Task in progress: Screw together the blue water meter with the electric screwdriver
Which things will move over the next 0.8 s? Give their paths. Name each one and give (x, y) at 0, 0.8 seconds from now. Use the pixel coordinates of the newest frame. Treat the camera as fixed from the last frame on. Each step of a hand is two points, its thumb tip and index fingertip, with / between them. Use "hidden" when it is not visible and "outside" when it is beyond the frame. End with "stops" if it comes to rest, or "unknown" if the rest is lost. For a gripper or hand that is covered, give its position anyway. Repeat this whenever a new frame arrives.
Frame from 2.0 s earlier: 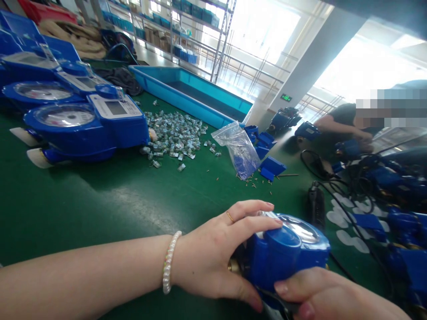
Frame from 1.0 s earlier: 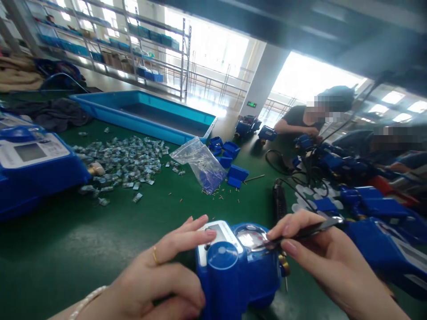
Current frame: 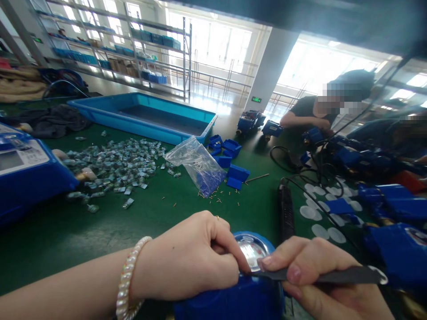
blue water meter: (237, 284) (226, 306)
black tweezers: (320, 276) (307, 239)
left hand: (231, 269)/(252, 278) (244, 257)/(240, 258)
right hand: (285, 280)/(298, 284) (300, 234)/(302, 229)

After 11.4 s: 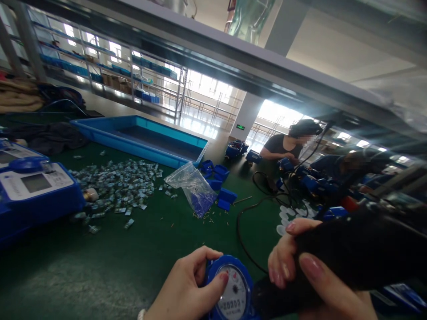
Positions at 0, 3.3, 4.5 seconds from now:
blue water meter: (230, 300) (227, 305) (218, 281)
black electric screwdriver: (340, 262) (289, 280) (287, 288)

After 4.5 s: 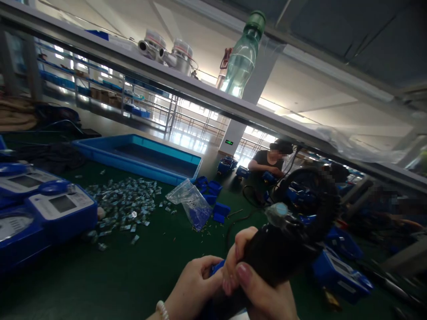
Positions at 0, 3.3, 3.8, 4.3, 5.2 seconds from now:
blue water meter: (220, 280) outside outside outside outside
black electric screwdriver: (267, 262) hidden hidden hidden outside
left hand: (230, 271)/(229, 274) (232, 281)/(237, 281) outside (215, 244)/(209, 235) (229, 272)/(225, 272)

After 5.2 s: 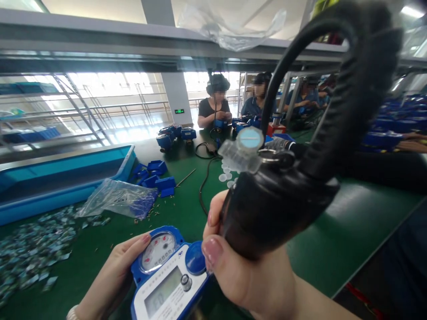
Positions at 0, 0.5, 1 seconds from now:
blue water meter: (168, 276) (163, 299) hidden
black electric screwdriver: (264, 213) (257, 211) (287, 130)
right hand: (201, 242)/(238, 251) (188, 265)/(239, 265) (246, 131)/(233, 125)

